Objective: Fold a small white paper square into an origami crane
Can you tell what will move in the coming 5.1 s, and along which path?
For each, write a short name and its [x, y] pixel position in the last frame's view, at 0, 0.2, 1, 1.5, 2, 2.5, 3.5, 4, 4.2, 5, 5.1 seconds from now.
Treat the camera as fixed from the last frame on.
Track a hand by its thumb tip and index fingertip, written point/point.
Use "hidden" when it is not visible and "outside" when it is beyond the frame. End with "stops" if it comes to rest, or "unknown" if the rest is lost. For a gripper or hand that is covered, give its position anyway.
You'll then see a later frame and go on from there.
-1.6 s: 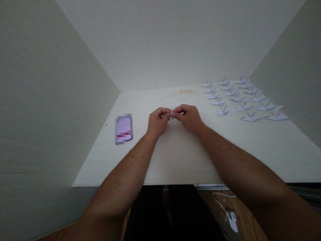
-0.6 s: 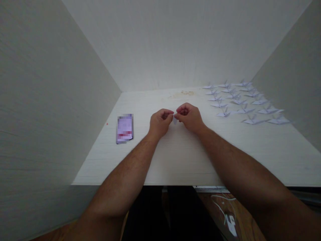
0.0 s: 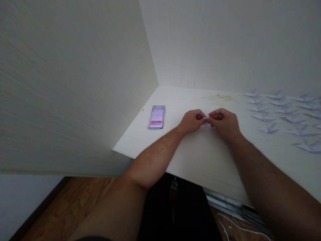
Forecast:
small white folded paper: [206, 120] [206, 118] [206, 117] [207, 115] [207, 115] [205, 113] [209, 113] [209, 115] [209, 115] stops
left hand: [208, 120]/[205, 120] [207, 119]/[204, 118] [206, 116]/[204, 117] [208, 114]/[206, 115] [206, 112]/[204, 114] [208, 114]/[206, 113] [212, 114]/[206, 114] [214, 118]/[207, 119] [213, 117]/[207, 119] [206, 114]/[203, 115] [208, 114]/[204, 115]
right hand: [205, 118]/[210, 116] [204, 119]/[208, 119] [204, 119]/[207, 119] [205, 117]/[210, 123] [206, 116]/[208, 121] [206, 116]/[207, 122] [210, 111]/[212, 114] [211, 113]/[210, 116] [211, 113]/[210, 116] [210, 113]/[208, 112] [210, 113]/[210, 112]

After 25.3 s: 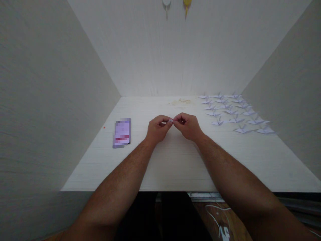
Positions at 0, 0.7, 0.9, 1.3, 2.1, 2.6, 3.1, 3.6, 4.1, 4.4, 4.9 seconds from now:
right hand: [173, 121]/[174, 123] [174, 122]/[174, 124] [173, 122]/[174, 124] [173, 123]/[174, 125] [171, 124]/[173, 126] [171, 124]/[172, 128] [170, 125]/[174, 129] [171, 124]/[174, 128] [170, 125]/[174, 129] [171, 124]/[174, 128] [175, 119]/[176, 122]

